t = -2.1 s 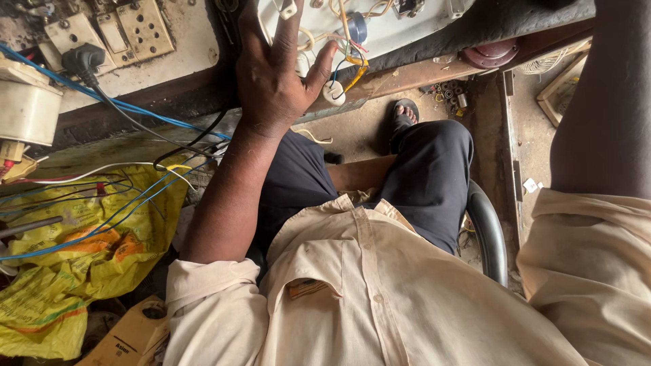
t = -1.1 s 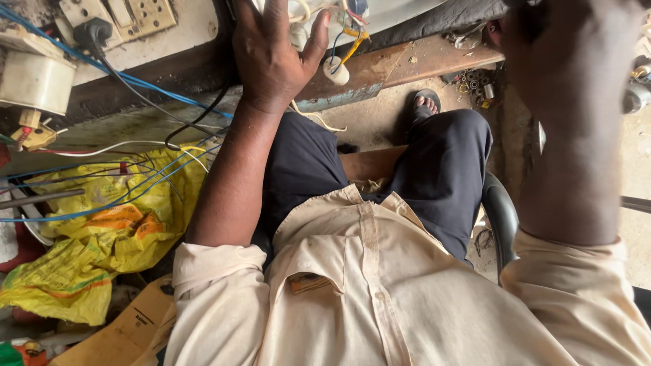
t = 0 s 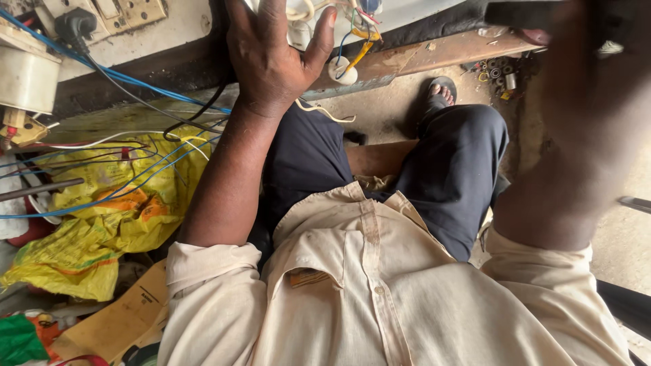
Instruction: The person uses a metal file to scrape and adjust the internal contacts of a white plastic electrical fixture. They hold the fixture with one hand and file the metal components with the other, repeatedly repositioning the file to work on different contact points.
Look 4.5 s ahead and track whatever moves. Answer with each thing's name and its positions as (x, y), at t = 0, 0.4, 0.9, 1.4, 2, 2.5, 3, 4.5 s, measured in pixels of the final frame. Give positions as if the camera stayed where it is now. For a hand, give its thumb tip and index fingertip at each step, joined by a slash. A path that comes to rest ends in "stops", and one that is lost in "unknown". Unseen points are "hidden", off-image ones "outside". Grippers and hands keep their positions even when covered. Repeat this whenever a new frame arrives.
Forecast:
flat metal file (saw-like blade): (565, 15) (579, 18) (486, 43) (512, 20) (512, 8) (522, 12) (520, 17) outside
white plastic electrical fixture with wiring: (361, 12) (360, 6) outside outside outside outside outside outside
left hand: (327, 14)/outside (327, 10)/outside (332, 9)/outside (341, 5)/outside (343, 6)/outside (343, 5)/outside (345, 6)/outside (346, 11)/outside
right hand: (596, 32)/(592, 23) (507, 6)/(523, 7) outside outside outside outside outside outside

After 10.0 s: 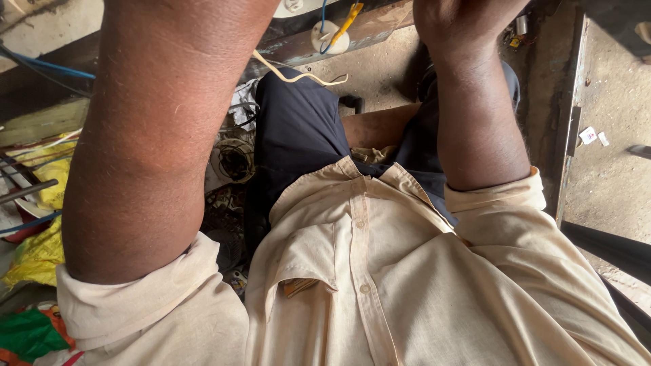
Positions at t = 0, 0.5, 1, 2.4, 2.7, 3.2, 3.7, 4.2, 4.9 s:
flat metal file (saw-like blade): hidden hidden outside (485, 49) (512, 22) outside outside outside outside

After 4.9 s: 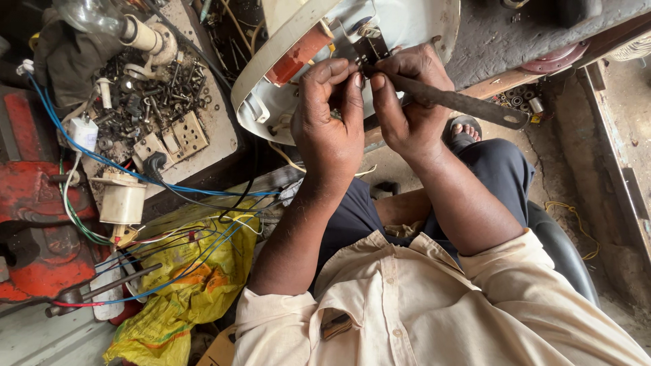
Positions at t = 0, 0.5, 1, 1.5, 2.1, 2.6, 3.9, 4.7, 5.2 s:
flat metal file (saw-like blade): (451, 100) (451, 103) (443, 109) (443, 112) (445, 101) (458, 104) (462, 98) (458, 100) (455, 105)
white plastic electrical fixture with wiring: (348, 41) (349, 44) (349, 46) (348, 45) (348, 45) (346, 46) (337, 48) (333, 53) (332, 54)
left hand: (357, 79)/(340, 63) (358, 79)/(342, 67) (358, 77)/(343, 66) (358, 78)/(342, 69) (359, 78)/(344, 68) (359, 79)/(344, 69) (360, 79)/(343, 74) stops

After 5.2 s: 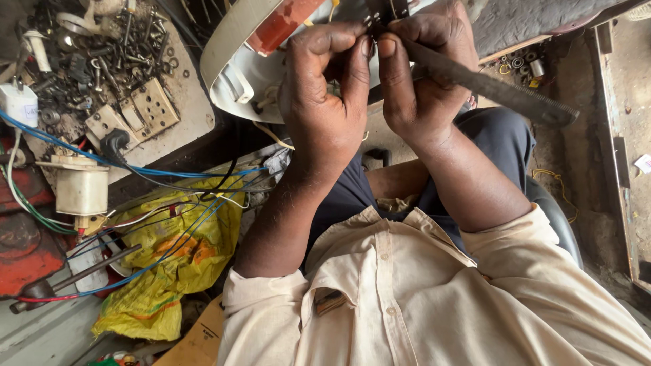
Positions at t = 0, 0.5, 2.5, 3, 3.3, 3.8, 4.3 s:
flat metal file (saw-like blade): (481, 83) (466, 151) (450, 231) (473, 260) (490, 229) (514, 98) (529, 77)
white plastic electrical fixture with wiring: (334, 14) (337, 33) hidden hidden hidden (301, 68) (318, 42)
left hand: (365, 47)/(347, 44) (373, 59)/(342, 47) unknown
right hand: (386, 40)/(396, 39) (409, 130)/(416, 130) (416, 231)/(415, 224) (415, 242)/(417, 237) (405, 203)/(414, 199) (431, 63)/(444, 50) (431, 54)/(445, 34)

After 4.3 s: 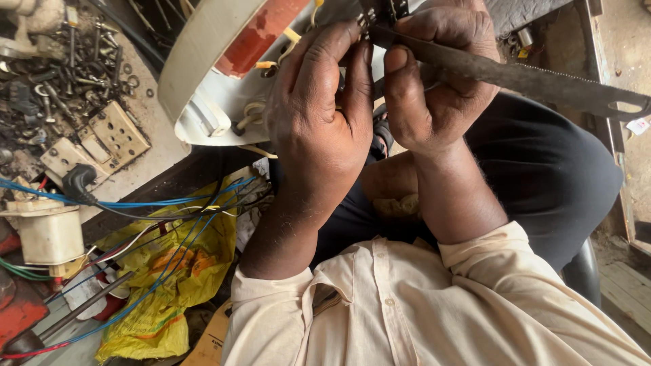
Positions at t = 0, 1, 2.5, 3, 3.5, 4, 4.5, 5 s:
flat metal file (saw-like blade): (511, 75) (506, 68) (507, 59) (511, 58) (511, 50) (514, 68) stops
white plastic electrical fixture with wiring: (270, 51) (253, 66) (248, 73) (247, 75) (246, 76) stops
left hand: (363, 50)/(350, 22) (361, 42)/(350, 25) (360, 42)/(355, 29) (363, 41)/(358, 31) (363, 40)/(358, 34) (366, 39)/(361, 34) stops
right hand: (400, 53)/(415, 29) (394, 32)/(405, 17) (393, 35)/(401, 23) (396, 39)/(414, 19) (399, 41)/(417, 22) (391, 39)/(398, 28) (398, 38)/(404, 32) (402, 42)/(420, 32)

